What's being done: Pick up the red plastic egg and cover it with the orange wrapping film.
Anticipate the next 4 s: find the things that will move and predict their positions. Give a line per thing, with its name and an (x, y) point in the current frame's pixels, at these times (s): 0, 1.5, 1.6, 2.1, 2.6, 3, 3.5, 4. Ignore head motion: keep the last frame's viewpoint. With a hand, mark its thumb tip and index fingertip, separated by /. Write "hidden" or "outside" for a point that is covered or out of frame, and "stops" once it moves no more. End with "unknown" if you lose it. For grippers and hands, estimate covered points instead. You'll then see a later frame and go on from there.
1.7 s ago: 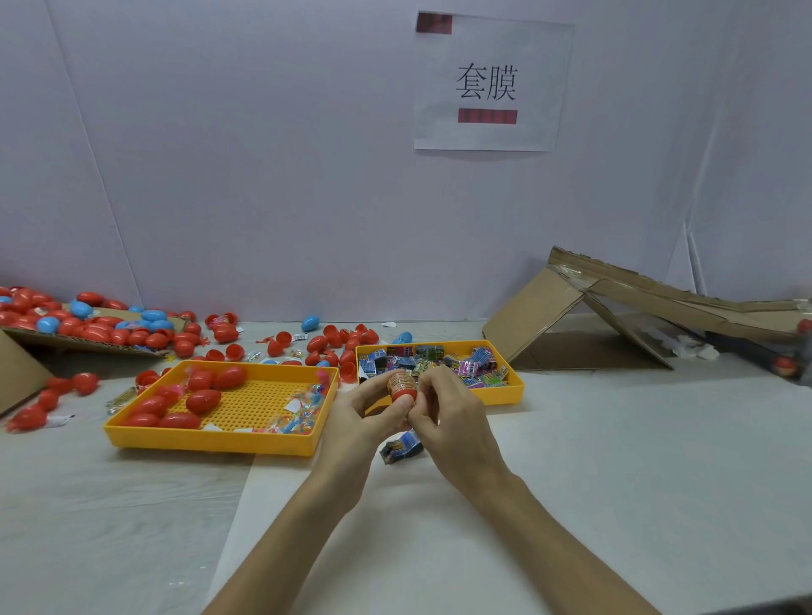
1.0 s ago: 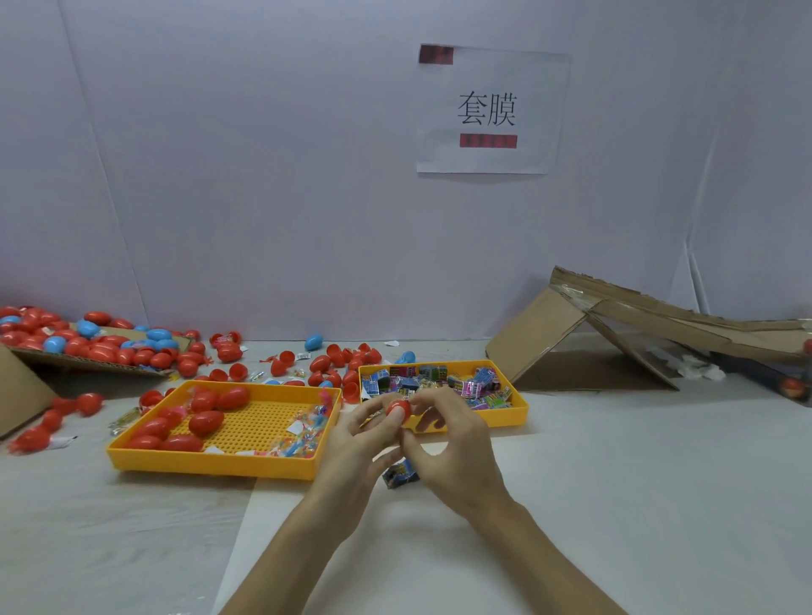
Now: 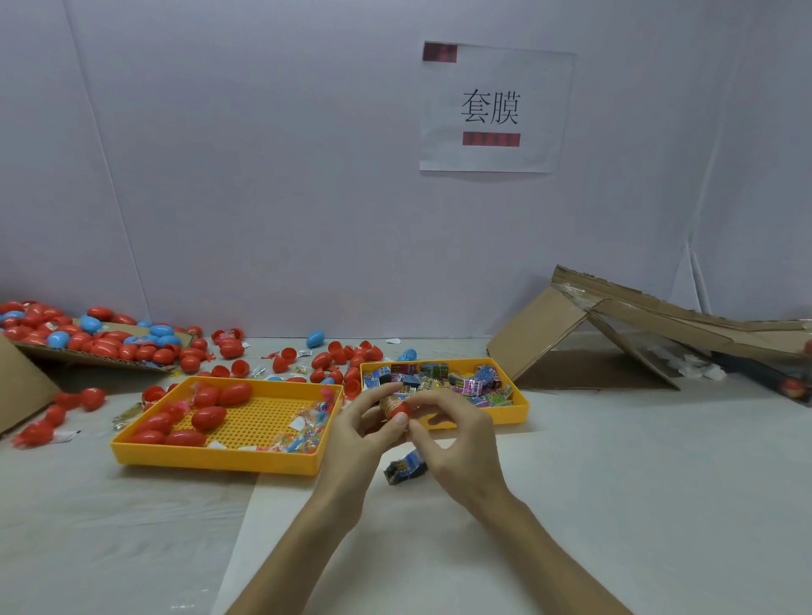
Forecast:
red plastic egg with orange film: (397, 408) (404, 411) (403, 409) (407, 412) (404, 408) (399, 411) (476, 362) (682, 316)
left hand: (406, 413)/(400, 382) (407, 410)/(401, 378) (406, 410)/(403, 384) (408, 409)/(415, 392) (403, 396)/(408, 384) (387, 394)/(400, 402) (407, 468)/(417, 448) (406, 465)/(419, 443)
right hand: (408, 416)/(404, 401) (418, 403)/(415, 402) (416, 403)/(414, 406) (419, 398)/(405, 408) (419, 406)/(416, 402) (410, 411)/(407, 398) (482, 366)/(474, 368) (488, 328)/(478, 339)

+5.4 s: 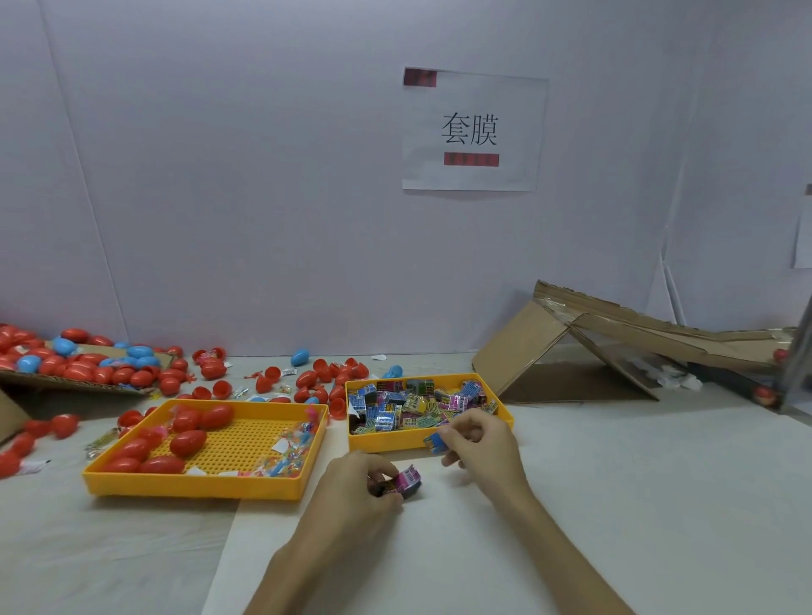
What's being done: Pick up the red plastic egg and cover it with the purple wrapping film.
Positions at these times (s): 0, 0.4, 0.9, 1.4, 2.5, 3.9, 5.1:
blue-purple wrapping film sleeve: (436, 443) (404, 459) (394, 444) (406, 448) (403, 454) (403, 452) (416, 440)
left hand: (403, 486)/(402, 459) (402, 462)/(409, 458) (403, 459)/(391, 462) (405, 440)/(401, 455) (396, 456)/(402, 438) (395, 447)/(405, 441) (401, 429)/(403, 416)
right hand: (442, 426)/(446, 433) (403, 444)/(404, 447) (401, 446)/(404, 449) (410, 439)/(412, 430) (408, 446)/(412, 440) (410, 450)/(402, 428) (425, 432)/(411, 413)

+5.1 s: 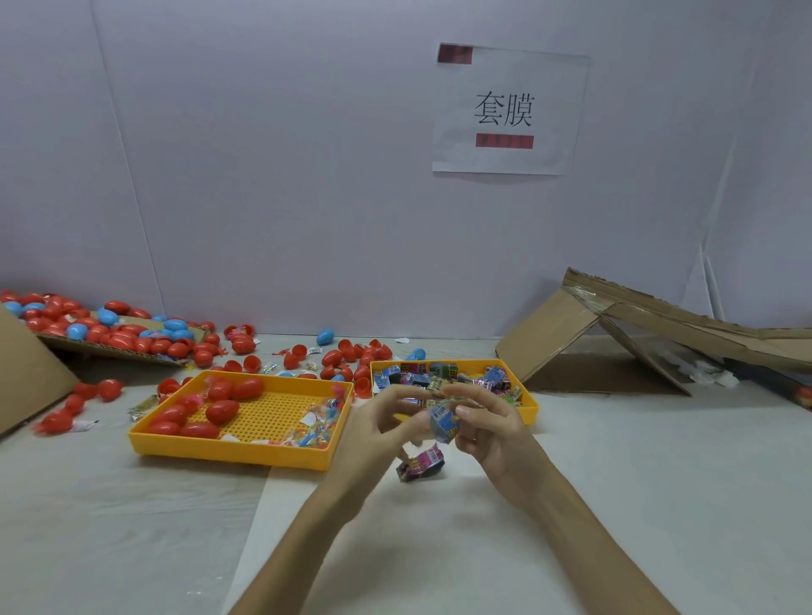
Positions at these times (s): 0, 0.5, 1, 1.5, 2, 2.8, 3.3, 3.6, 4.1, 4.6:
red plastic egg: (222, 411) (301, 399) (398, 385) (408, 403) (409, 408) (412, 422) (409, 422) (410, 417) (410, 421) (409, 426)
blue-purple wrapping film sleeve: (441, 420) (429, 402) (435, 401) (434, 403) (432, 405) (432, 421) (425, 418) (426, 413) (425, 417) (424, 424)
left hand: (427, 408)/(430, 396) (237, 411)/(231, 395) (406, 395)/(400, 362) (415, 401)/(407, 381) (416, 400)/(410, 387) (428, 419)/(423, 402) (429, 420)/(416, 400) (421, 412)/(417, 394) (423, 414)/(421, 398) (425, 422)/(419, 403)
right hand: (451, 412)/(438, 393) (467, 399)/(441, 371) (474, 394)/(446, 371) (473, 391)/(445, 373) (471, 391)/(444, 374) (436, 411)/(431, 404) (428, 422)/(425, 412) (429, 416)/(430, 410) (428, 419)/(428, 416) (428, 422)/(425, 416)

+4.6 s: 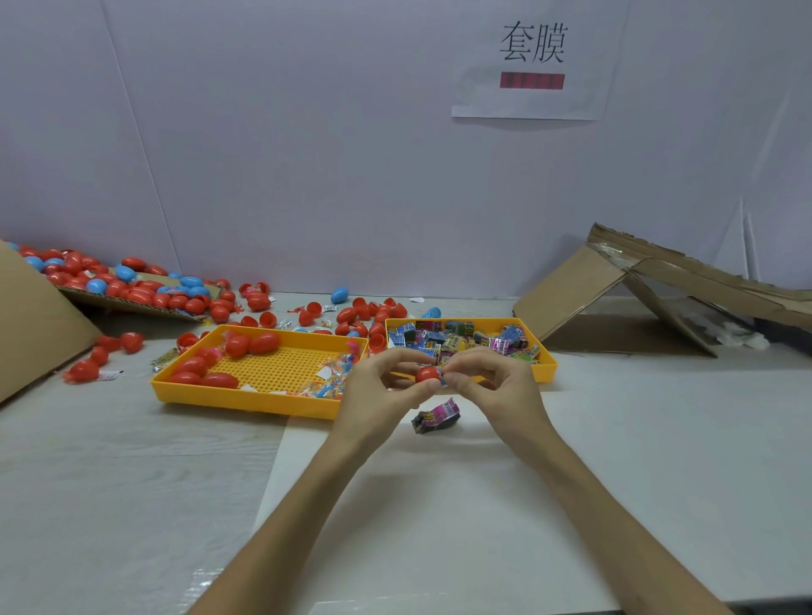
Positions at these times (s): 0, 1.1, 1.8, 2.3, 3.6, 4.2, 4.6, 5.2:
red plastic egg: (428, 375) (424, 380) (422, 378) (424, 375) (435, 366) stops
blue-purple wrapping film sleeve: (441, 377) (438, 375) (436, 376) (437, 368) (435, 353) (432, 348) (433, 345) (432, 354)
left hand: (442, 375)/(436, 356) (439, 383)/(436, 364) (435, 383)/(432, 364) (438, 377)/(430, 363) (427, 361)/(434, 362) (429, 350)/(452, 360) stops
right hand: (445, 375)/(442, 369) (438, 382)/(438, 379) (437, 382)/(437, 377) (438, 373)/(454, 374) (443, 375)/(443, 345) (440, 375)/(445, 346) (438, 374)/(447, 335) (440, 378)/(443, 350)

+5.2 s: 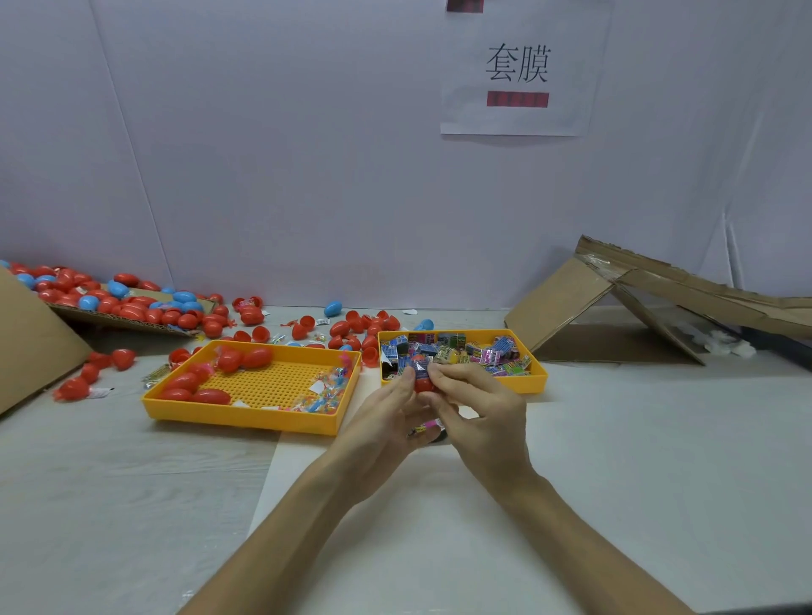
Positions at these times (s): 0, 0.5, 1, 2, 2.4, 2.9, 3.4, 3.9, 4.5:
left hand: (414, 364)/(447, 372) (419, 360)/(445, 364) (405, 365)/(455, 369) (423, 364)/(444, 381) (423, 373)/(412, 395) (434, 381)/(415, 401) (437, 386)/(430, 359) (441, 389)/(438, 360) (429, 381)/(419, 353)
right hand: (431, 391)/(433, 363) (427, 389)/(435, 355) (425, 388)/(436, 360) (437, 378)/(436, 361) (435, 381)/(431, 371) (437, 387)/(439, 390) (441, 387)/(445, 392) (441, 393)/(443, 396) (414, 397)/(416, 361)

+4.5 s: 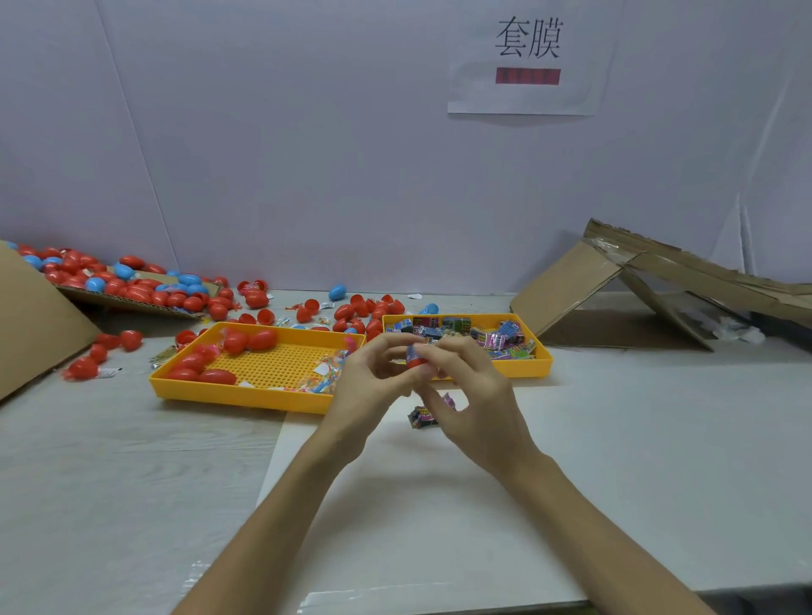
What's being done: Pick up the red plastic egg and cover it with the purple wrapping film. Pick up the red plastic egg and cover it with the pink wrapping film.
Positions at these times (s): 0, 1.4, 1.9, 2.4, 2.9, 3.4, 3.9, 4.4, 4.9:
red plastic egg: (417, 358) (424, 364) (423, 362) (420, 364) (421, 365) (453, 345) (497, 282) (765, 279) hidden
blue-purple wrapping film sleeve: (416, 354) (425, 361) (430, 360) (425, 361) (426, 363) (460, 348) (496, 282) hidden hidden
bundle of colorful wrapping films: (429, 413) (429, 413) (429, 413) (429, 413) (429, 413) (429, 413) (432, 411) (432, 392) (428, 390)
left hand: (434, 362)/(424, 335) (418, 353)/(428, 339) (417, 353)/(424, 347) (413, 357)/(419, 342) (415, 359)/(420, 346) (430, 379)/(427, 363) (424, 411)/(441, 392) (425, 400)/(430, 365) (433, 397)/(429, 371)
right hand: (419, 378)/(421, 342) (434, 365)/(436, 338) (438, 365)/(437, 344) (436, 365)/(434, 343) (435, 369)/(438, 354) (461, 353)/(464, 336) (505, 286)/(491, 288) (470, 334)/(479, 356) (437, 381)/(447, 391)

